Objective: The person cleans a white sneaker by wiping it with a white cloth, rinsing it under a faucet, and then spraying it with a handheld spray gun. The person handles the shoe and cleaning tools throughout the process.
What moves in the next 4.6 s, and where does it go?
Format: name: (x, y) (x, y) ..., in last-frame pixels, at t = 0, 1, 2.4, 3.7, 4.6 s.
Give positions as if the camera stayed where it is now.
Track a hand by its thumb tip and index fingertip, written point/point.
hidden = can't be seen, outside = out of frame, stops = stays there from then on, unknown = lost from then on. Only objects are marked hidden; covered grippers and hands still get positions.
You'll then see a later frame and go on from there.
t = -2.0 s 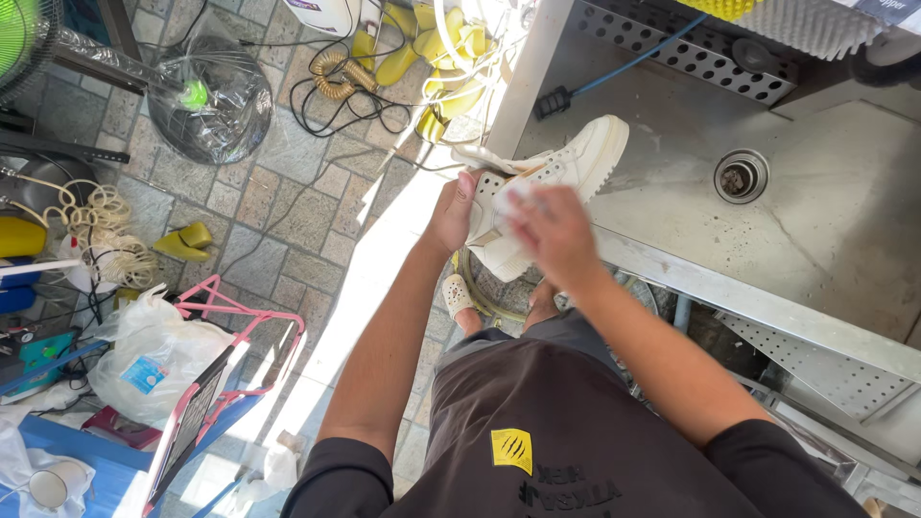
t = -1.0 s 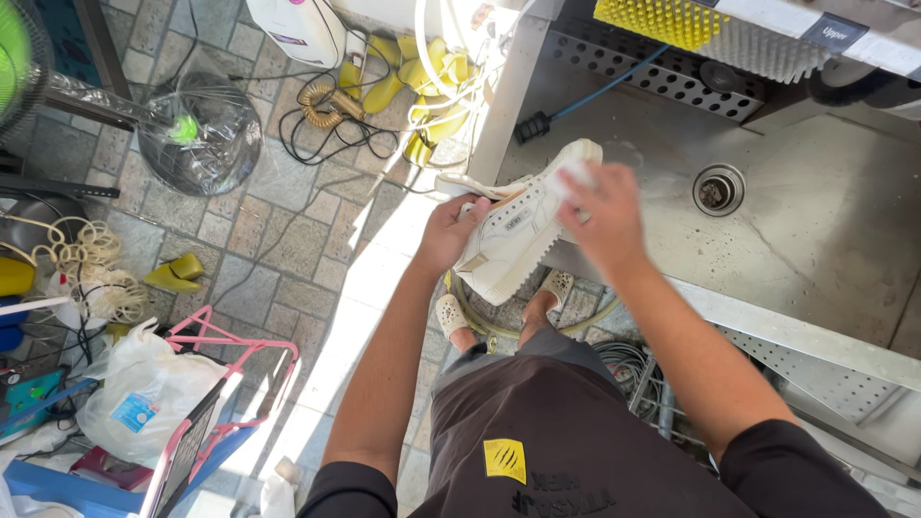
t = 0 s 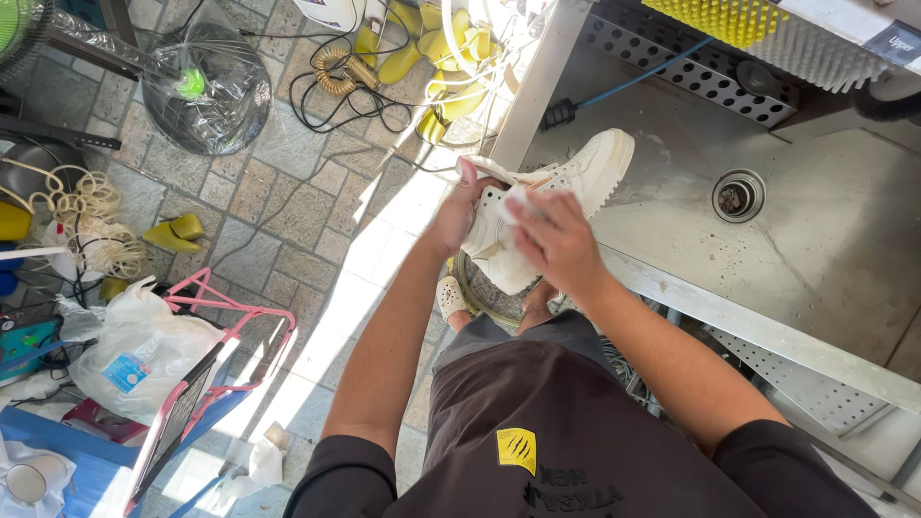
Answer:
small white cleaning sponge: (518, 203) (535, 189) (575, 196) (538, 177) (533, 204)
left hand: (462, 161)/(512, 187) (453, 169)/(513, 190) (509, 220)/(494, 210) (511, 177)/(525, 177) (499, 213)/(507, 228)
right hand: (511, 232)/(505, 208) (528, 219)/(523, 190) (565, 212)/(571, 186) (545, 200)/(546, 179) (537, 228)/(535, 208)

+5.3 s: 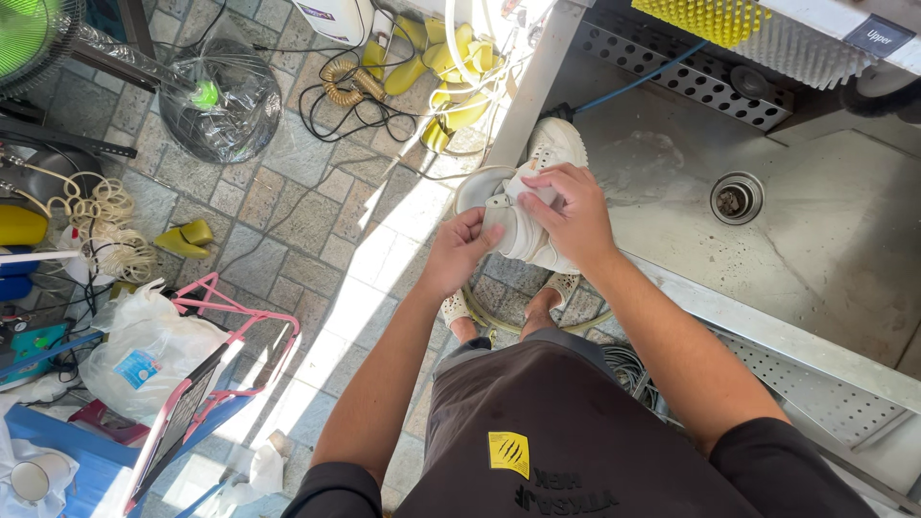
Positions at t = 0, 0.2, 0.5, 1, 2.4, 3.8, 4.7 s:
white high-top sneaker: (535, 199) (537, 192) (536, 194) (542, 192) (541, 166) stops
small white cleaning sponge: (532, 187) (528, 195) (540, 221) (537, 254) (640, 168) (609, 160) (520, 175)
left hand: (498, 228)/(506, 216) (504, 237)/(509, 221) (501, 227)/(510, 224) (494, 222)/(503, 225) (600, 201)/(604, 164) (547, 219)/(545, 130) (502, 236)/(493, 167)
right hand: (524, 201)/(526, 184) (526, 213)/(528, 194) (537, 235)/(536, 215) (541, 267)/(535, 257) (582, 218)/(638, 153) (601, 182)/(607, 169) (529, 199)/(523, 177)

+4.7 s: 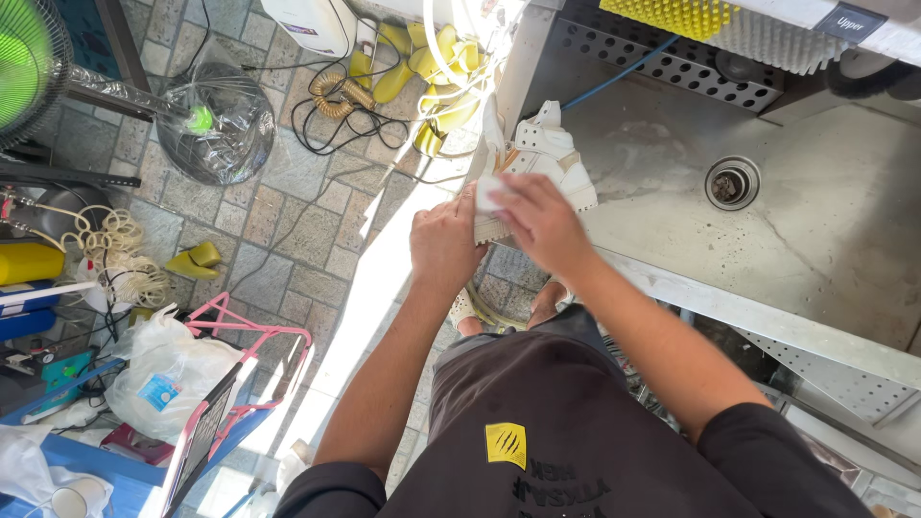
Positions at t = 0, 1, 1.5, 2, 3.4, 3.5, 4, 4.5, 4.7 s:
white high-top sneaker: (518, 176) (491, 194) (547, 204) (519, 200) (521, 226) stops
small white cleaning sponge: (492, 193) (510, 185) (425, 249) (455, 253) (535, 222) (563, 220) (469, 245) hidden hidden
left hand: (485, 249)/(469, 184) (464, 261)/(439, 213) (476, 289)/(467, 250) (464, 275)/(446, 207) (473, 293)/(444, 226) stops
right hand: (504, 215)/(495, 195) (524, 204)/(511, 191) (449, 260)/(426, 246) (466, 270)/(455, 260) (530, 243)/(526, 226) (550, 234)/(553, 217) (474, 266)/(469, 248) (459, 263)/(452, 250) (475, 291)/(462, 279)

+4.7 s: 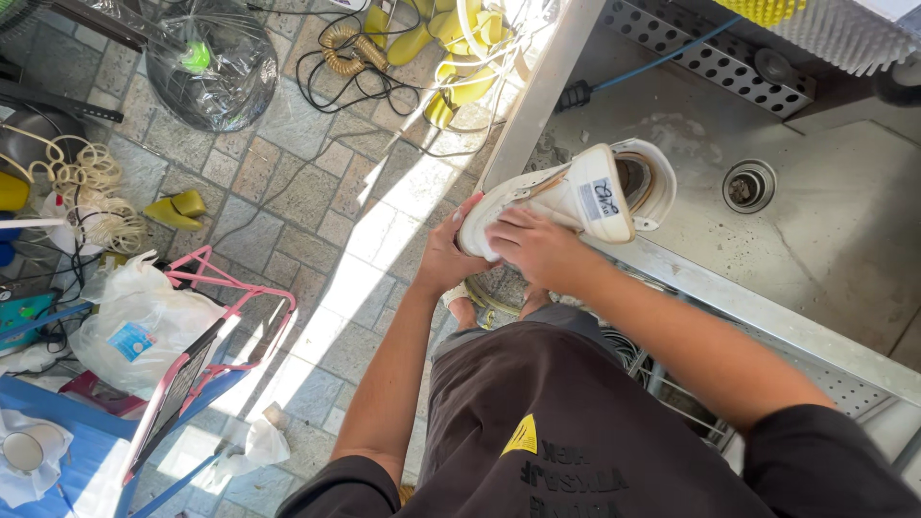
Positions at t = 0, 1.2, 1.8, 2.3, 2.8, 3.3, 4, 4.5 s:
white high-top sneaker: (567, 199) (572, 196) (583, 145) (565, 128) (564, 128) (552, 128) (550, 128) (559, 127)
small white cleaning sponge: hidden hidden (594, 194) (535, 199) (512, 197) (544, 171) (559, 164) (532, 183)
left hand: (501, 265)/(481, 194) (505, 262)/(484, 188) (512, 250)/(506, 176) (515, 223)/(502, 164) (511, 221)/(501, 165) (503, 215)/(487, 170) (503, 216)/(484, 168) (509, 224)/(499, 170)
right hand: (510, 257)/(498, 243) (534, 279)/(518, 258) (585, 213)/(600, 189) (532, 217)/(536, 193) (513, 213)/(513, 193) (545, 189)/(553, 167) (551, 179)/(564, 155) (526, 207)/(521, 184)

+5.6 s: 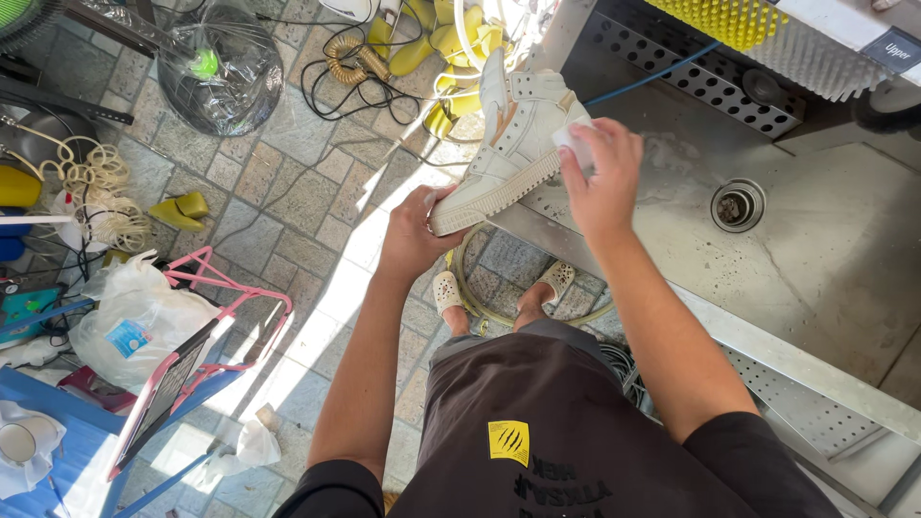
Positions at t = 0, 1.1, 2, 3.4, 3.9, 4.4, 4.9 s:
white high-top sneaker: (512, 147) (526, 218) (531, 212) (646, 414) outside outside outside
small white cleaning sponge: (574, 140) (601, 168) (613, 181) (663, 509) outside outside outside
left hand: (469, 230)/(455, 186) (450, 239)/(455, 212) (516, 206)/(506, 191) (651, 415)/(661, 394) outside outside outside
right hand: (557, 156)/(566, 134) (612, 170)/(598, 163) (621, 188)/(603, 169) (640, 504)/(669, 483) outside outside outside

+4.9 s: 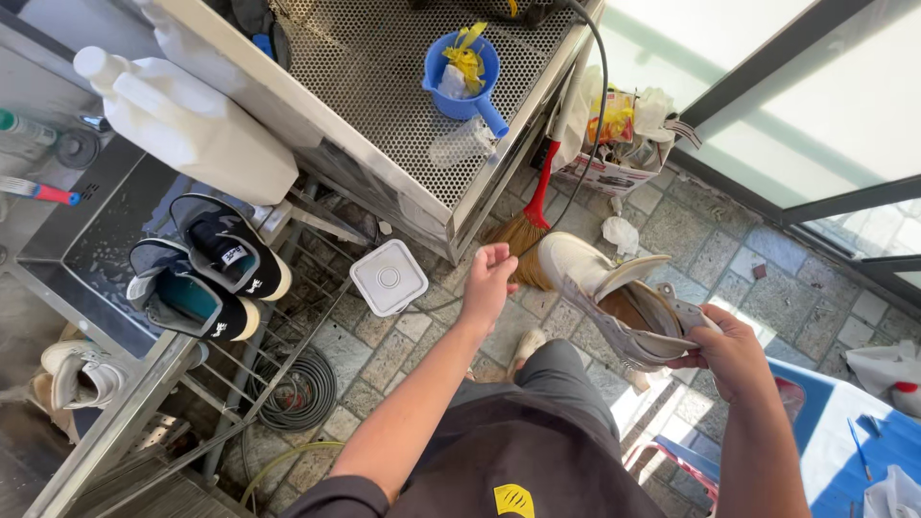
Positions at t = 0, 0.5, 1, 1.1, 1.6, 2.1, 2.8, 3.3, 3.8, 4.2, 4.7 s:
white high-top sneaker: (625, 302) (662, 178) (663, 93) (656, 85) (626, 65) (559, 64) (426, 113) hidden hidden hidden hidden
small white cleaning sponge: (709, 322) (748, 185) (746, 89) (739, 81) (710, 64) (626, 59) (483, 97) (403, 235) (334, 355) (226, 399) outside
clear plastic bottle: (460, 145) (460, 145) (483, 165) (486, 165) (519, 106) (513, 185) (480, 425) outside outside outside outside
blue plastic dipper with yellow scraps: (462, 76) (462, 76) (462, 76) (462, 76) (458, 76) (460, 133) (451, 324) (240, 486) outside outside outside
left hand: (511, 261)/(506, 251) (442, 141)/(423, 189) (457, 156)/(456, 159) (463, 150)/(466, 156) (516, 95)/(505, 97) (515, 174)/(502, 168) (491, 405)/(483, 390) outside outside outside outside
right hand: (689, 330)/(678, 315) (728, 198)/(718, 189) (730, 105)/(715, 93) (724, 97)/(706, 85) (695, 77)/(680, 66) (615, 74)/(602, 59) (463, 111)/(466, 102) (531, 286)/(543, 262) (328, 369)/(330, 360) (222, 412)/(228, 411) outside

